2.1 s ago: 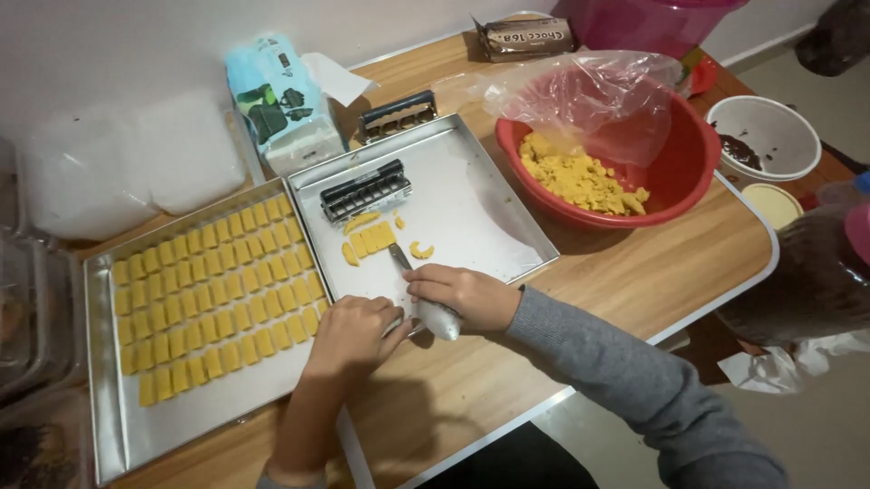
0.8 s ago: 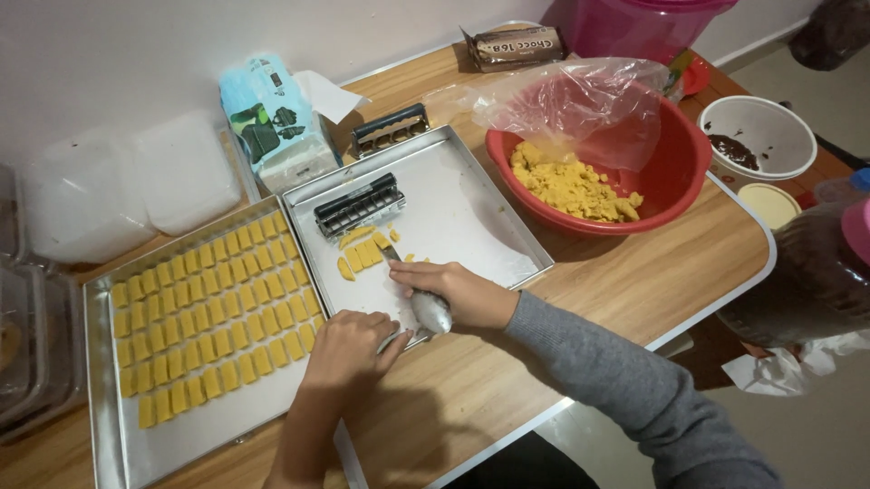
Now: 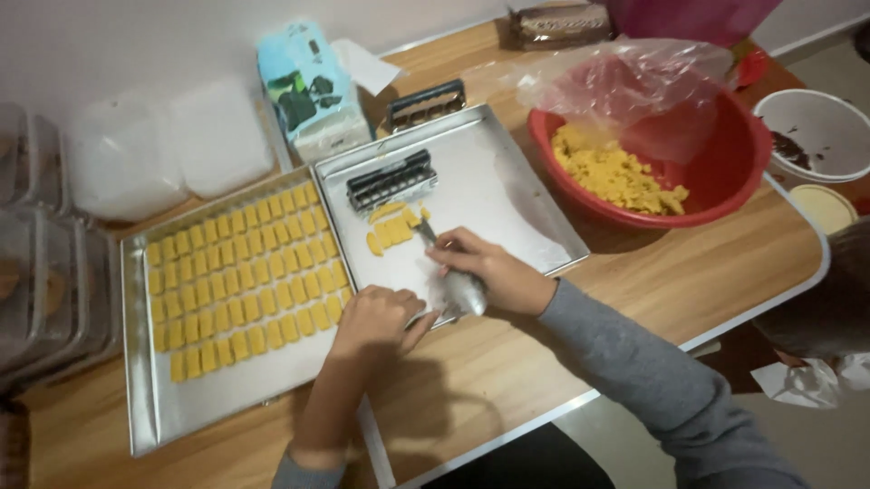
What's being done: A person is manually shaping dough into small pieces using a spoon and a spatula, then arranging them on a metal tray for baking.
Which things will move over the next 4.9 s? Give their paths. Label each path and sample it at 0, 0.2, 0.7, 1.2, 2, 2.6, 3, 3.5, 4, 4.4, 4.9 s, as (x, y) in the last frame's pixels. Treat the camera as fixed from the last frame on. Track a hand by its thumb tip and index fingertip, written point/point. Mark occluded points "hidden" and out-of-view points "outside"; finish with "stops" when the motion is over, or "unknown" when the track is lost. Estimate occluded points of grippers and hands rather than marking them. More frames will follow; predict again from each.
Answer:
metal spoon: (447, 266) (453, 255) (450, 265) (441, 264) (440, 262) (455, 261) (457, 261) (447, 276) (465, 250) (486, 254) (472, 261)
small rectangular yellow dough piece: (411, 217) (406, 219) (406, 221) (404, 216) (404, 212) (421, 210) (418, 201) (400, 213) (374, 234) (410, 249) (435, 263)
left hand: (435, 317)/(420, 309) (433, 321)/(420, 311) (435, 319)/(418, 314) (434, 316)/(418, 311) (433, 313)/(417, 309) (398, 238)/(397, 240) (396, 188)/(399, 172) (394, 209)/(389, 197) (370, 231)/(368, 211) (403, 248)/(393, 218) (427, 264)/(415, 239)
right hand: (447, 287)/(421, 257) (455, 285)/(438, 248) (448, 275)/(435, 263) (446, 281)/(417, 249) (442, 272)/(418, 246) (453, 261)/(433, 245) (454, 263)/(433, 246) (447, 277)/(425, 267) (457, 254)/(442, 242) (468, 269)/(466, 262) (433, 279)/(425, 242)

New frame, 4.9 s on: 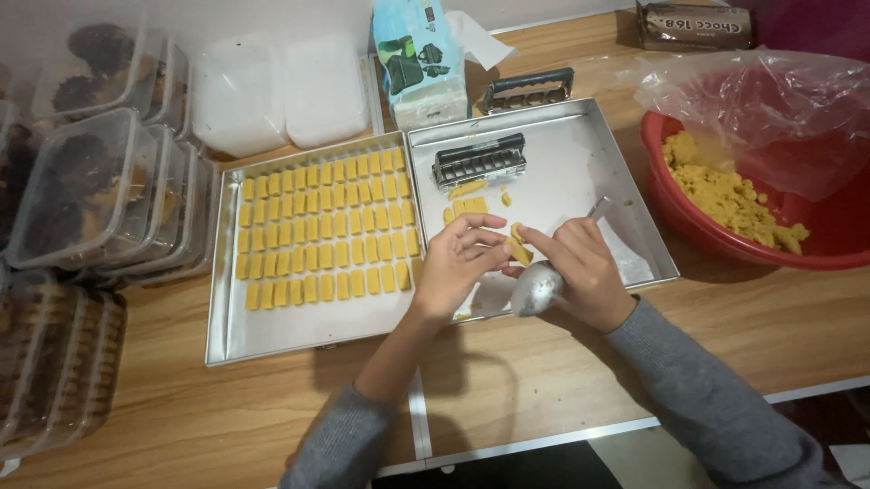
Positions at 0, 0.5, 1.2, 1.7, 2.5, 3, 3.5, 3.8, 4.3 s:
metal spoon: (563, 257) (567, 261) (570, 259) (581, 249) (592, 234) (588, 226) (597, 227) stops
small rectangular yellow dough piece: (518, 251) (518, 254) (518, 257) (458, 250) (422, 308) stops
left hand: (511, 251)/(501, 223) (519, 262)/(506, 228) (515, 263)/(503, 231) (457, 256)/(449, 237) (419, 310)/(420, 293) (409, 298)/(419, 302) (417, 302)/(424, 304) (413, 263)/(413, 268) (521, 307)/(501, 315)
right hand: (516, 266)/(518, 228) (521, 257)/(514, 244) (521, 268)/(519, 243) (543, 265)/(540, 229) (587, 236)/(560, 204) (576, 241)/(554, 196) (585, 235)/(569, 194) (576, 204)/(569, 205) (574, 236)/(566, 193)

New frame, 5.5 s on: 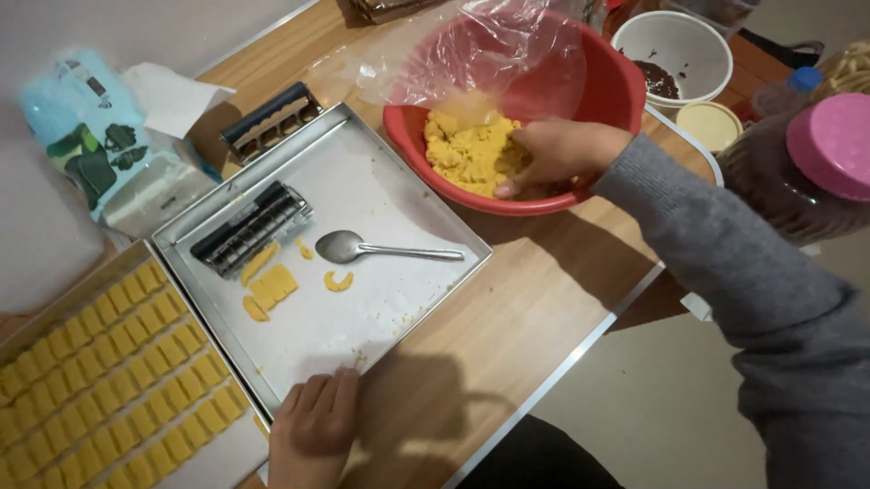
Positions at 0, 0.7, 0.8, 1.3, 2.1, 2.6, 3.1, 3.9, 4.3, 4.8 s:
right hand: (494, 198)/(519, 165) (527, 199)/(538, 180) (530, 199)/(542, 180) (529, 204)/(540, 186) (533, 192)/(549, 177) (540, 191)/(538, 171) (553, 169)/(531, 149) (556, 161)/(553, 155) (532, 173)/(554, 175) (544, 167)/(550, 168)

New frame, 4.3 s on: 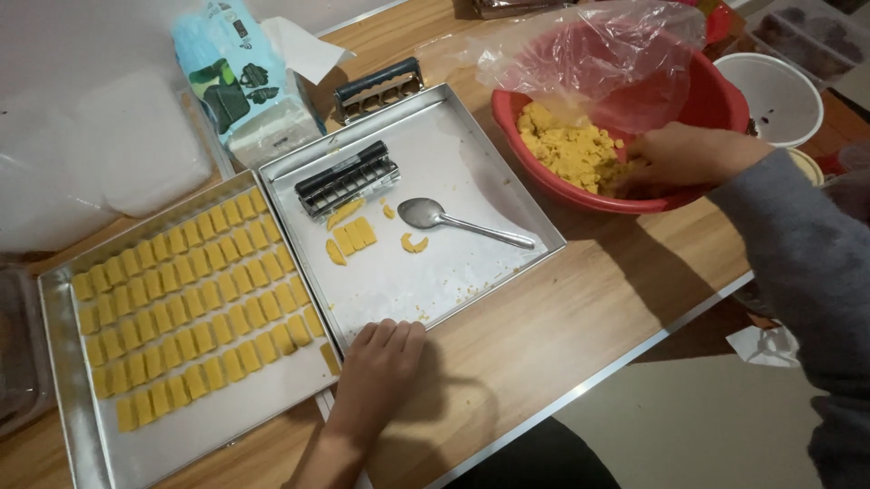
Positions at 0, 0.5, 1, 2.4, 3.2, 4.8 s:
lump of yellow dough: (627, 173) (629, 167) (632, 162) (601, 161) (602, 164) hidden
left hand: (408, 338)/(417, 333) (401, 336)/(412, 348) (401, 338)/(413, 348) (405, 341)/(416, 339) (400, 336)/(411, 354) (329, 318)/(341, 304)
right hand: (615, 179)/(635, 185) (627, 176)/(632, 178) (622, 187)/(617, 155) (589, 178)/(588, 170) (590, 156)/(599, 161) unknown

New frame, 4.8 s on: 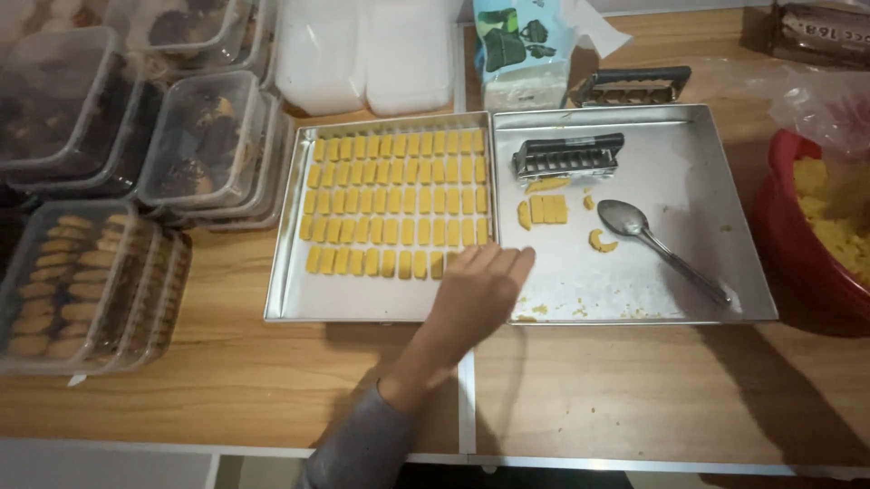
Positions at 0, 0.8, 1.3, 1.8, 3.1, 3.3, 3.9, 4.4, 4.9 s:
lump of yellow dough: hidden (551, 256) (545, 267) (557, 256) (551, 264) (542, 262) (626, 230) (630, 261) (632, 259)
left hand: (509, 268)/(526, 263) (509, 257)/(515, 250) (524, 269)/(527, 244) (550, 274)/(549, 233) (532, 264)/(541, 248) (532, 285)/(531, 246) stops

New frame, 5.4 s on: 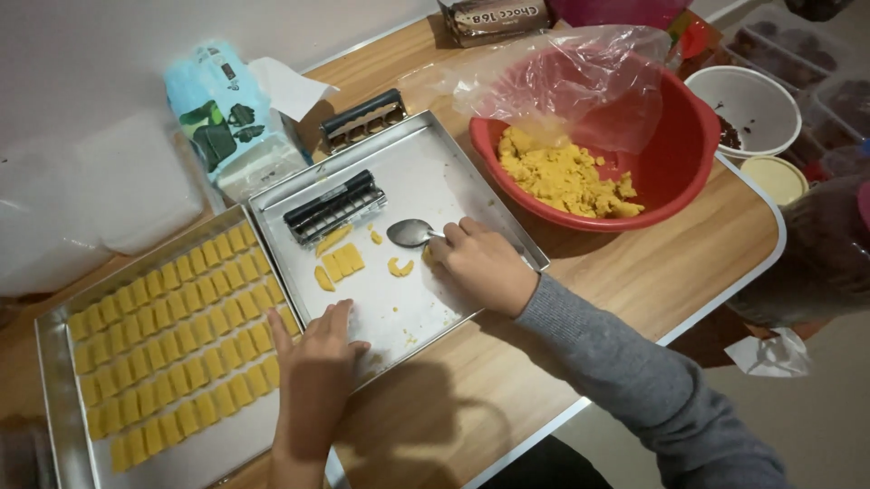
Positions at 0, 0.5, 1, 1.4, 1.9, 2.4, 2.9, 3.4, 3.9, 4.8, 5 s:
lump of yellow dough: (432, 255) (438, 260) (440, 263) (440, 268) (436, 268) (435, 270) (433, 275) hidden hidden hidden hidden
right hand: (432, 261)/(445, 255) (438, 267)/(431, 261) (452, 275)/(428, 265) (449, 270)/(435, 270) (441, 276)/(426, 265) (436, 274)/(440, 276) (433, 276)/(436, 277) (436, 276)/(416, 267) (429, 263)/(427, 263) (437, 258)/(421, 251) (451, 269)/(427, 259)

